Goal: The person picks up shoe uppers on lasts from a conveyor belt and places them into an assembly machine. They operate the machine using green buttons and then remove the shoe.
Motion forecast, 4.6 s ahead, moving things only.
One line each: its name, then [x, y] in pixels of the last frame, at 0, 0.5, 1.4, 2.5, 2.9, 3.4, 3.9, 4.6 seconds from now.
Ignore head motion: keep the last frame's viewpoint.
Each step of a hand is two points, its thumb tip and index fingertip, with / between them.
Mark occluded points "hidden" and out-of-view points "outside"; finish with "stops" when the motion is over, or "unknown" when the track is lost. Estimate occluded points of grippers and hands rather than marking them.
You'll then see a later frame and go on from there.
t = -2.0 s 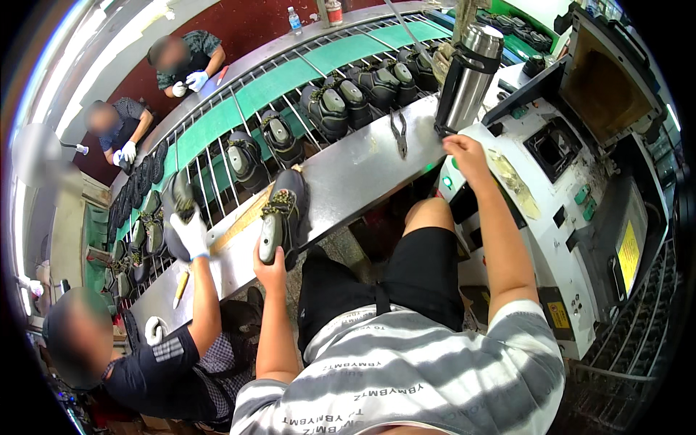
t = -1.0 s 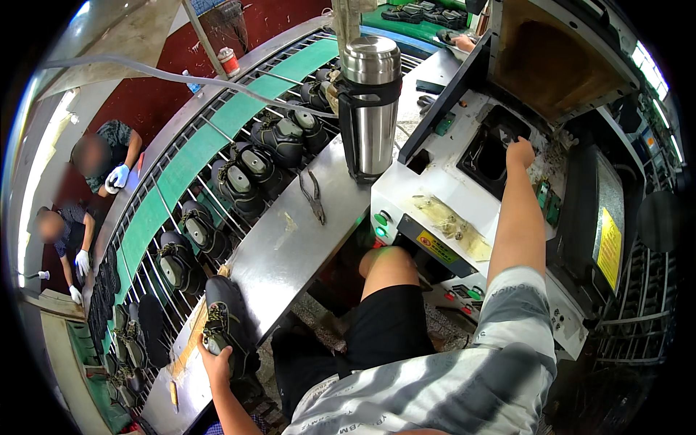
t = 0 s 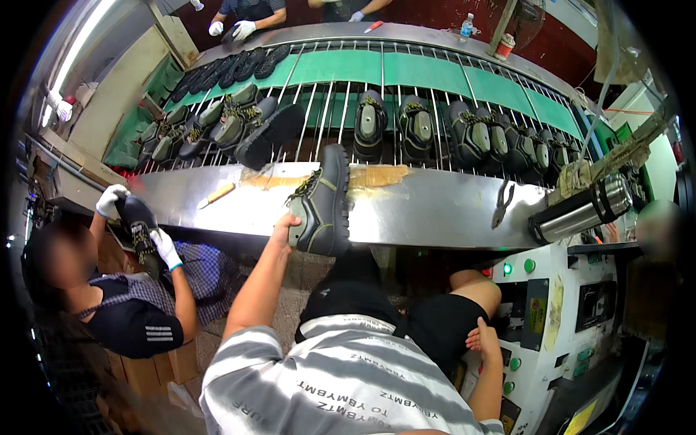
black shoe with yellow laces on a green last: [323, 201] [329, 118] [343, 122] stops
black shoe with yellow laces on a green last: [270, 136] [270, 136] [273, 136] [600, 314] [597, 307] [604, 302] [604, 302] hidden
black shoe with yellow laces on a green last: hidden hidden hidden hidden hidden [580, 405] [585, 406] outside
left hand: [299, 216]/[308, 202] [336, 123]/[329, 116] [274, 129]/[268, 124] [429, 225]/[426, 225] [411, 230]/[410, 230] [425, 219]/[426, 218] [501, 257]/[502, 258] [411, 267]/[416, 268]
right hand: [480, 317]/[472, 336] [469, 297]/[465, 321] [468, 294]/[465, 317] [604, 323]/[610, 320] [607, 297]/[616, 319] [590, 312]/[600, 319] [581, 402]/[584, 419] [553, 429]/outside

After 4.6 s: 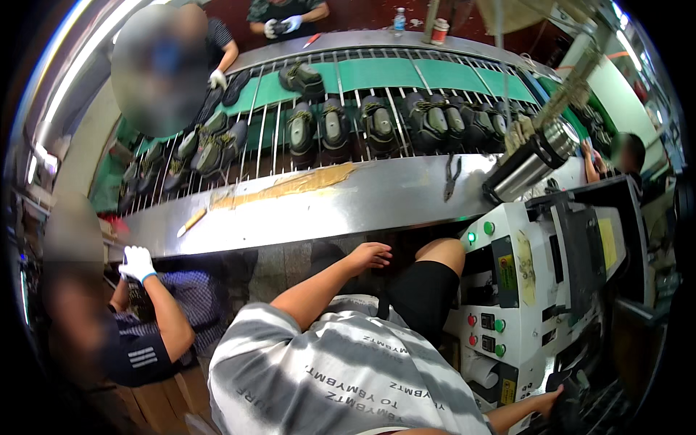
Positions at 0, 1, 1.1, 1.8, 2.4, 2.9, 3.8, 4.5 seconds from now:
black shoe with yellow laces on a green last: [570, 400] [254, 134] [257, 134] [268, 139] stops
black shoe with yellow laces on a green last: [301, 79] [301, 79] [301, 79] [301, 79] [299, 84] [325, 91] [583, 382] [586, 364]
left hand: [384, 247]/[390, 249] [240, 148]/[237, 145] [252, 138]/[247, 138] [312, 86]/[288, 86] [305, 79]/[285, 82] [294, 95]/[302, 92] [431, 290]/[422, 299] [436, 300]/[425, 306]
right hand: [565, 385]/[565, 400] [425, 235]/[435, 213] [431, 239]/[442, 220] [434, 245]/[438, 239] [436, 244]/[439, 238] [429, 237]/[432, 234] [578, 386]/[591, 399] [579, 370]/[583, 377]

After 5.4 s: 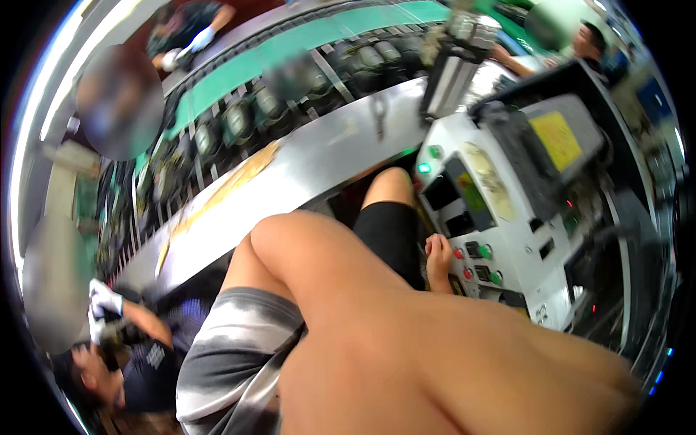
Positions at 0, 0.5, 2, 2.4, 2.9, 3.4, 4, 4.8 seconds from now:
black shoe with yellow laces on a green last: hidden hidden [384, 218] [384, 218] [384, 218] [384, 218] [530, 152] [228, 214]
left hand: [448, 426]/[488, 434] [314, 402]/[352, 413] [220, 426]/outside [274, 424]/[291, 413] [322, 421]/[320, 402] [270, 213]/[267, 217] [264, 218]/[264, 222] [209, 251]/[228, 220]
right hand: [435, 243]/[428, 252] [359, 248]/[366, 255] [369, 262]/[375, 268] [366, 255]/[372, 260] [367, 245]/[372, 250] [499, 169]/[521, 163] [535, 162]/[569, 186] [275, 234]/[274, 214]

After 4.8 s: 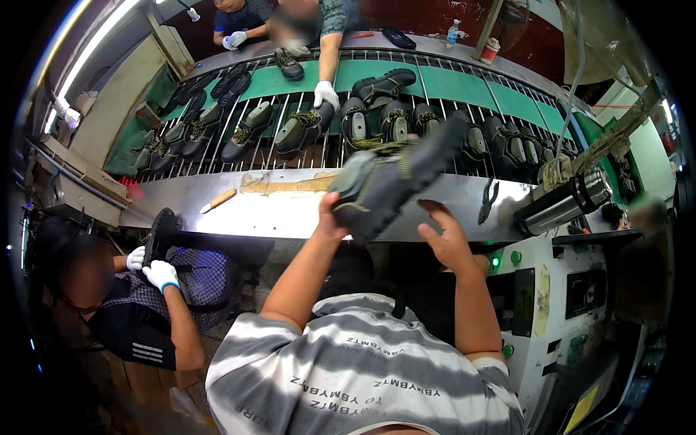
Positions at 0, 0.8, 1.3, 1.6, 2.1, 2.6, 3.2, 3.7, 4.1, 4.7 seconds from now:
black shoe with yellow laces on a green last: [391, 179] [294, 128] [323, 124] stops
black shoe with yellow laces on a green last: [383, 87] [383, 87] [383, 87] [383, 87] [391, 75] [442, 86] [504, 322] [601, 304] [585, 293] [593, 286]
left hand: [337, 197]/[365, 182] [285, 141]/[282, 137] [304, 120]/[296, 111] [366, 77]/[357, 74] [415, 78]/[411, 64] [423, 44]/[413, 39] [467, 231]/[466, 234] [400, 216]/[397, 218] [396, 220]/[394, 222] [474, 239]/[472, 244]
right hand: [424, 228]/[426, 210] [458, 266]/[460, 269] [459, 266]/[461, 271] [461, 270]/[463, 274] [465, 271]/[466, 273] [489, 224]/[481, 213] [529, 334]/[515, 302] [617, 290]/[622, 304] [598, 271]/[613, 287] [548, 372]/[557, 371]

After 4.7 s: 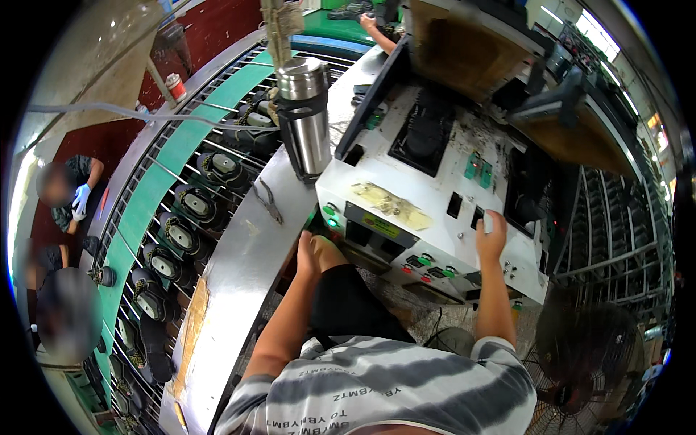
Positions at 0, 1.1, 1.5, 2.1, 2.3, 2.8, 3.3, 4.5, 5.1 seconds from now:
black shoe with yellow laces on a green last: [529, 198] [569, 207] [405, 243] [195, 429] [205, 413] [199, 420] [136, 341] [143, 325] [143, 325]
black shoe with yellow laces on a green last: [155, 348] [155, 348] [155, 348] [155, 348] [161, 347] [151, 356] [258, 298] [525, 192] [528, 192]
left hand: [301, 233]/[310, 231] [295, 310]/[295, 306] [317, 342]/[301, 298] [227, 433]/[213, 434] [251, 417]/[231, 427] [230, 428]/[219, 430] [147, 346]/[144, 348] [222, 319]/[225, 319] [410, 309]/[409, 306]
right hand: [481, 220]/[487, 210] [529, 212]/[554, 220] [411, 265]/[407, 240] [162, 353]/[173, 332] [150, 344]/[169, 319] [146, 342]/[152, 347] [302, 296]/[273, 276] [524, 184]/[541, 170] [526, 309]/[523, 309]

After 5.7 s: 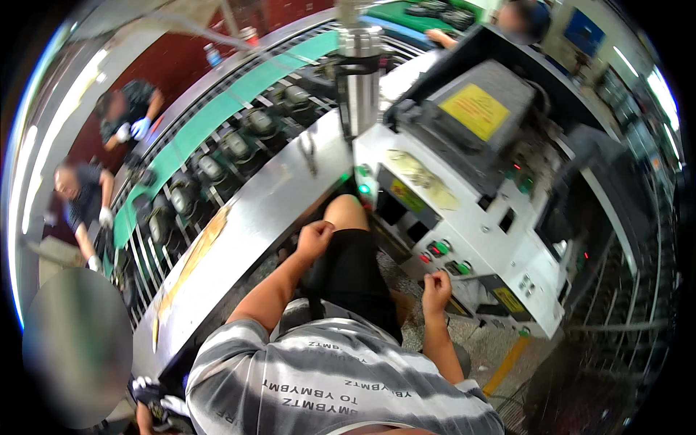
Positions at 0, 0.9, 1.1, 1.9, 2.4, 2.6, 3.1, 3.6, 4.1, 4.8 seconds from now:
black shoe with yellow laces on a green last: hidden hidden hidden hidden [465, 110] [465, 110] [478, 110] [394, 137] [140, 271] [155, 249]
black shoe with yellow laces on a green last: hidden [141, 210] [145, 211] [176, 275] [243, 245] [237, 246] [243, 241] [240, 240] [240, 240] [248, 256]
left hand: [331, 228]/[333, 230] [150, 224]/[138, 225] [157, 218]/[142, 211] [177, 303]/[165, 286] [245, 250]/[220, 223] [235, 239]/[218, 220] [239, 234]/[218, 221] [243, 260]/[242, 240] [144, 307]/[147, 290] [169, 260]/[154, 259]
right hand: [431, 276]/[433, 280] [338, 250]/[342, 251] [337, 247]/[340, 248] [337, 256]/[341, 258] [367, 243]/[368, 242] [434, 149]/[450, 136] [463, 104]/[502, 106] [354, 166]/[372, 155] [229, 224]/[231, 192] [256, 272]/[270, 243]

